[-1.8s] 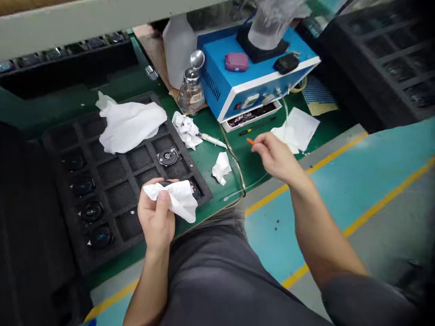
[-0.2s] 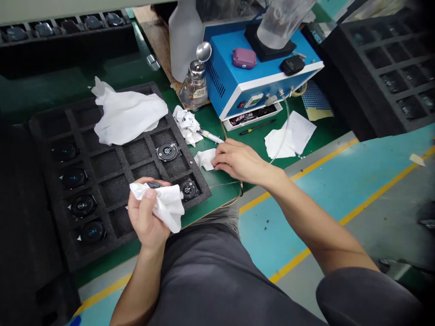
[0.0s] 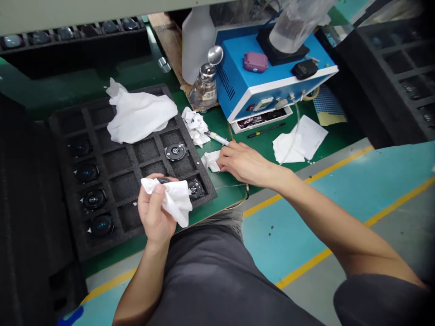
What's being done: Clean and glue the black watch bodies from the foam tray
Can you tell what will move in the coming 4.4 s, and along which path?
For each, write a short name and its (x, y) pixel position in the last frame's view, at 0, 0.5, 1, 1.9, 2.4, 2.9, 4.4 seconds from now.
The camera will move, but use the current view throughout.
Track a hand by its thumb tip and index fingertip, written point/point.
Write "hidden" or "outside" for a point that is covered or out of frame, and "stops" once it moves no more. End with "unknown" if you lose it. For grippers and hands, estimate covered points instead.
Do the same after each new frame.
black watch body: (162, 181) (167, 184) (165, 187) (178, 190) (181, 191) (188, 194) (182, 194)
white cleaning wipe: (174, 198) (178, 199) (195, 185) (192, 178) (193, 178) (194, 179) (192, 185)
thin orange stick tool: (244, 153) (233, 152) stops
left hand: (162, 183)/(161, 177) (165, 187)/(165, 180) (176, 191)/(169, 178) (185, 193)/(177, 185) (191, 194)/(181, 188) (196, 195)/(194, 186) (191, 196)/(184, 191)
right hand: (224, 164)/(225, 170) (200, 188)/(185, 178) (221, 168)/(220, 170) (197, 187)/(189, 191) (199, 186)/(194, 190) (201, 186)/(195, 190) (202, 188)/(196, 190)

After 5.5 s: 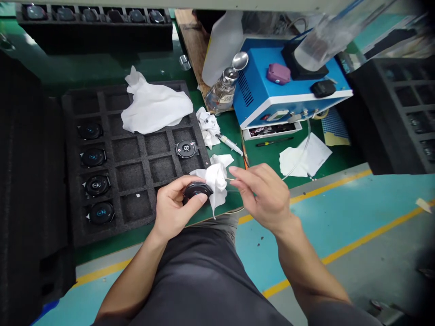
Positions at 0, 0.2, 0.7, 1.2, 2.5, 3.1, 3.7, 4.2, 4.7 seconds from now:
black watch body: (198, 190) (202, 190) (196, 189) (194, 192) (197, 200) (196, 189) stops
white cleaning wipe: (215, 182) (217, 185) (212, 184) (208, 185) (205, 185) (210, 185) stops
left hand: (208, 195)/(206, 184) (210, 197)/(210, 184) (208, 191)/(207, 181) (205, 193)/(208, 180) (205, 198)/(207, 202) (203, 193)/(205, 182) (205, 194)/(205, 182) stops
right hand: (238, 182)/(228, 171) (232, 186)/(211, 184) (223, 186)/(217, 186) (219, 187)/(212, 188) (214, 190)/(205, 193) (218, 186)/(211, 188) (218, 186)/(211, 188) (222, 184)/(218, 186) (221, 185)/(216, 186)

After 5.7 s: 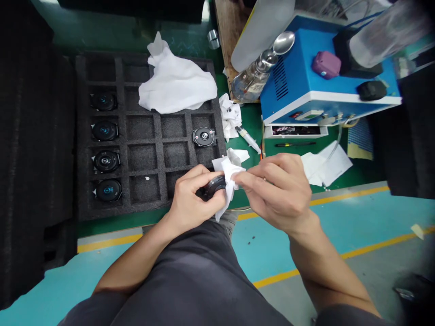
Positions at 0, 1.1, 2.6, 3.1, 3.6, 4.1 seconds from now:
black watch body: (215, 186) (213, 187) (213, 190) (216, 178) (220, 177) (223, 184)
white cleaning wipe: (228, 179) (226, 176) (223, 180) (235, 183) (242, 178) (244, 174)
left hand: (219, 189)/(230, 178) (218, 191)/(223, 193) (225, 191)/(223, 194) (219, 180)/(227, 164) (221, 181)/(226, 167) (233, 190)/(242, 182)
right hand: (243, 176)/(233, 180) (240, 175)/(228, 183) (232, 186)/(224, 191) (240, 179)/(240, 178) (256, 165)/(252, 165) (257, 165)/(259, 152)

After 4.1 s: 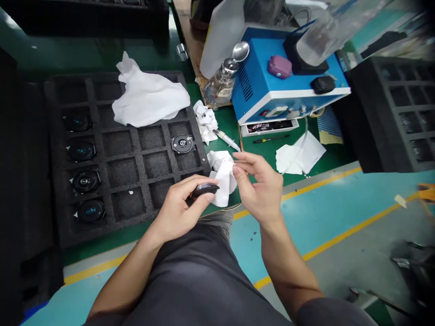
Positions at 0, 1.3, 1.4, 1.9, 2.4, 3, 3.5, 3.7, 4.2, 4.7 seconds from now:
black watch body: (204, 190) (203, 189) (204, 190) (205, 189) (204, 190) (203, 192) (205, 194) (195, 185) stops
left hand: (213, 195)/(221, 186) (209, 191)/(218, 176) (208, 191)/(218, 177) (207, 191)/(218, 178) (205, 192)/(218, 177) (206, 192)/(218, 176) (214, 202)/(223, 189) (205, 189)/(210, 178) (201, 188)/(206, 175) (204, 190)/(207, 179)
right hand: (233, 168)/(233, 155) (231, 182)/(227, 187) (229, 183)/(225, 186) (228, 184)/(223, 187) (224, 184)/(218, 188) (224, 184)/(219, 186) (231, 176)/(229, 179) (238, 176)/(232, 167) (249, 169)/(246, 170) (234, 170)/(227, 169)

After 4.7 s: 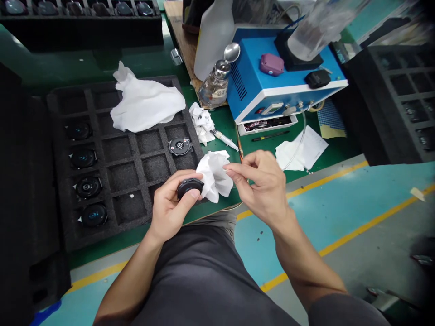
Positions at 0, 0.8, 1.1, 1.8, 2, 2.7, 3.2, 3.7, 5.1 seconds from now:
black watch body: (190, 187) (188, 186) (191, 188) (197, 192) (198, 192) (198, 193) (197, 194) (198, 194) (193, 189)
left hand: (201, 191)/(204, 180) (197, 190)/(202, 177) (201, 192)/(206, 179) (206, 193)/(213, 180) (206, 194)/(212, 179) (206, 193)/(211, 179) (205, 193)/(211, 179) (206, 193)/(211, 179) (197, 189)/(201, 186)
right hand: (231, 169)/(224, 169) (220, 188)/(209, 178) (217, 186)/(206, 181) (224, 181)/(215, 186) (224, 182)/(214, 188) (222, 181)/(216, 183) (221, 181)/(213, 183) (221, 180)/(216, 183) (219, 183)/(211, 186)

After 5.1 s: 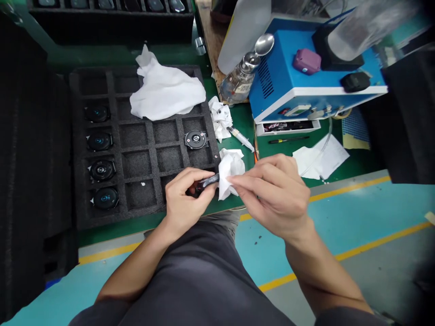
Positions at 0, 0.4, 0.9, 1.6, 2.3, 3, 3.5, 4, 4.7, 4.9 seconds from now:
white cleaning wipe: (230, 172) (229, 173) (228, 172) (222, 175) (229, 172) (227, 172) (226, 172) stops
left hand: (211, 183)/(216, 180) (210, 184)/(218, 177) (210, 183)/(220, 176) (212, 183)/(215, 180) (213, 184)/(202, 178) stops
right hand: (236, 180)/(228, 181) (233, 178)/(224, 184) (229, 177)/(223, 182) (228, 179)/(220, 183) (232, 175)/(227, 178) (231, 174)/(221, 179) (231, 173)/(222, 178) (225, 174)/(219, 180) (240, 173)/(231, 177) (235, 173)/(228, 176)

